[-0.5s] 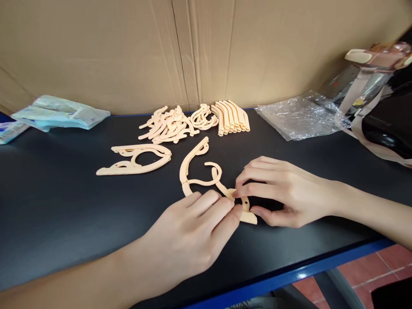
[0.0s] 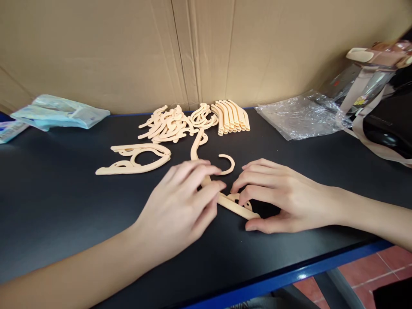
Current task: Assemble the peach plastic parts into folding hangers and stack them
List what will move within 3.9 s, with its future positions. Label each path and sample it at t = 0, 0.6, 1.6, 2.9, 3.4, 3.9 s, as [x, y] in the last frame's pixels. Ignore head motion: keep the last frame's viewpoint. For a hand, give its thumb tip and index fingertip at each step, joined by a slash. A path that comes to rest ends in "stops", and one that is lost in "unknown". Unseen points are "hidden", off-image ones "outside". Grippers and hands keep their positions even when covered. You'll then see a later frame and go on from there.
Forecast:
peach folding hanger: [214, 182] [212, 195] [243, 199] [144, 154] [138, 155] [134, 156]
left hand: [215, 194]/[224, 190] [199, 178]/[211, 159] [221, 208]/[233, 176] [140, 161]/[142, 119] [138, 163]/[140, 126] [125, 170]/[128, 125]
right hand: [246, 227]/[245, 209] [257, 204]/[243, 215] [249, 172]/[239, 169] [245, 173]/[249, 167] stops

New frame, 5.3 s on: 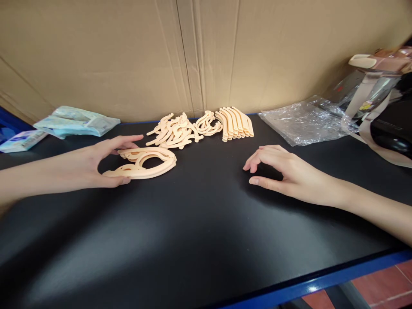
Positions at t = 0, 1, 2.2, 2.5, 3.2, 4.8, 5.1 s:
flat notched peach hanger extension: hidden [185, 141] [185, 141] [187, 141] [191, 147] [226, 187] [221, 182]
flat notched peach hanger extension: hidden hidden hidden hidden hidden [187, 118] [194, 92]
left hand: [133, 172]/[139, 138] [213, 202]/[221, 190] [220, 194]/[229, 190] [221, 195]/[229, 190] [222, 194]/[230, 190] [229, 211]/[235, 194] [227, 200]/[228, 193]
right hand: [252, 181]/[252, 176] [237, 172]/[236, 169] [205, 136]/[209, 135] [204, 134]/[206, 136] [211, 139]/[216, 142] [191, 118]/[195, 120] [199, 100]/[201, 106]

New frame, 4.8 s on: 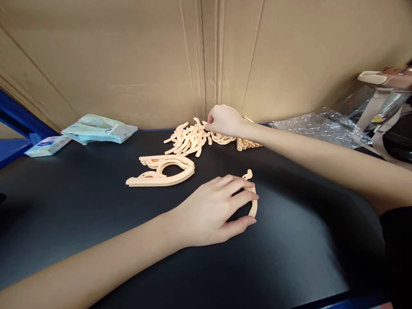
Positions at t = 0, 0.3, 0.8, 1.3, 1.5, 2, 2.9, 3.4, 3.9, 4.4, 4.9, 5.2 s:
flat notched peach hanger extension: [254, 196] [249, 191] [236, 189] [229, 194] [246, 196] stops
flat notched peach hanger extension: [203, 126] [216, 104] [247, 183] [237, 187] [248, 191] stops
peach plastic hook: hidden hidden hidden hidden [217, 126] [216, 120] [234, 191] [230, 192] stops
left hand: [255, 221]/[257, 203] [252, 209]/[250, 201] [236, 185]/[234, 177] [243, 193]/[241, 180] [242, 193]/[241, 180] [243, 192]/[241, 180] [224, 174]/[232, 160] [229, 169]/[233, 160] [230, 170]/[235, 162] stops
right hand: [207, 126]/[210, 128] [219, 110]/[221, 116] [242, 175]/[258, 190] [227, 119]/[213, 117] [221, 122]/[214, 125] [221, 114]/[224, 118] [242, 176]/[235, 175] [262, 130]/[253, 127] [263, 127]/[258, 125] [249, 127]/[255, 122] [251, 128]/[255, 126] [256, 123]/[260, 121]

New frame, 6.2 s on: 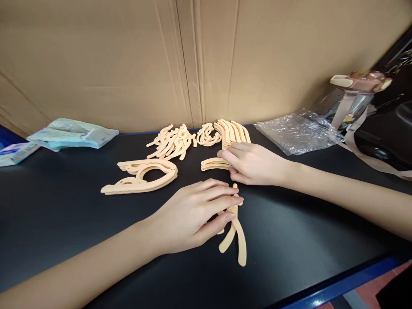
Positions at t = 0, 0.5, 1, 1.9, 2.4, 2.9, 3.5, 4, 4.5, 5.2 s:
peach plastic hook: [220, 224] [220, 225] [220, 225] [218, 210] [221, 187] [225, 174] [231, 179] [232, 181] [234, 182] [234, 184]
left hand: [232, 216]/[244, 204] [231, 212]/[245, 203] [229, 210]/[244, 202] [207, 184]/[218, 178] [221, 197]/[220, 182] [215, 189]/[222, 160] [209, 185]/[227, 164] [211, 185]/[222, 166] [216, 189]/[224, 167] [218, 190]/[218, 179]
right hand: [233, 165]/[225, 162] [232, 168]/[225, 155] [232, 167]/[225, 154] [241, 202]/[235, 193] [244, 194]/[241, 188] [240, 201]/[248, 192] [238, 220]/[225, 207] [237, 217]/[223, 187] [235, 228]/[225, 176] [237, 230]/[224, 179]

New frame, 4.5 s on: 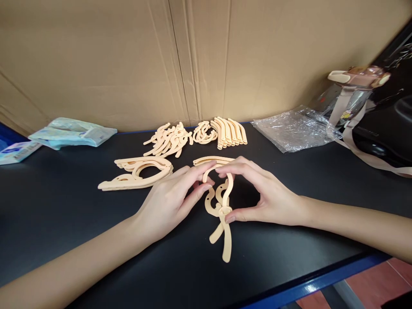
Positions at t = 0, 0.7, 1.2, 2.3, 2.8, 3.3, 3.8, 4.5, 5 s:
peach plastic hook: [225, 179] [225, 181] [234, 159] [231, 161] [229, 164] [229, 163] [228, 168] [225, 172] [223, 175]
long grooved peach hanger arm: [219, 162] [219, 162] [219, 162] [196, 214] [184, 221] [192, 204] [198, 209] [200, 209] [200, 214]
left hand: [207, 186]/[216, 165] [209, 187]/[210, 176] [200, 178]/[200, 168] [199, 166]/[194, 164] [210, 186]/[212, 180] [203, 198]/[197, 205] [215, 204]/[209, 201] [216, 210]/[207, 213] [217, 217]/[212, 215]
right hand: [225, 223]/[214, 173] [226, 225]/[213, 176] [228, 185]/[231, 151] [227, 188]/[226, 175] [226, 195]/[225, 181] [227, 192]/[225, 183] [229, 202]/[226, 191] [231, 205]/[223, 198] [232, 210]/[217, 203]

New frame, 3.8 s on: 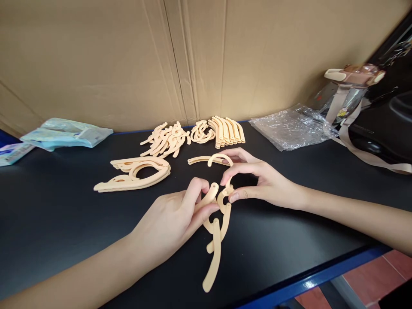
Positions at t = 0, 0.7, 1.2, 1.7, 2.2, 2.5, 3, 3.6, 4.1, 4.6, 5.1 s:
peach plastic hook: [226, 167] [222, 171] [221, 174] [226, 172] [238, 177] [243, 169] [238, 173] [241, 177] [240, 177] [233, 172] [212, 161]
long grooved peach hanger arm: [196, 209] [198, 209] [198, 214] [194, 210] [193, 209] [190, 208] [197, 198] [195, 202] [192, 201] [189, 204] [181, 205]
long grooved peach hanger arm: [213, 160] [213, 160] [213, 160] [213, 160] [213, 160] [213, 160] [213, 160] [213, 160] [213, 160] [213, 160] [225, 167]
left hand: [213, 203]/[207, 201] [214, 210]/[205, 212] [215, 216]/[210, 215] [219, 216]/[211, 216] [216, 211]/[210, 212] [211, 208]/[203, 220] [217, 209]/[214, 216] [223, 216]/[215, 215] [220, 209]/[214, 211] [214, 205]/[214, 204] [211, 193]/[211, 187]
right hand: [227, 201]/[223, 190] [229, 204]/[220, 197] [230, 209]/[215, 203] [233, 206]/[217, 197] [229, 213]/[233, 199] [231, 201]/[234, 193] [234, 203]/[235, 196] [236, 215]/[237, 204] [231, 213]/[234, 202] [229, 193]/[215, 161] [240, 165]/[235, 167]

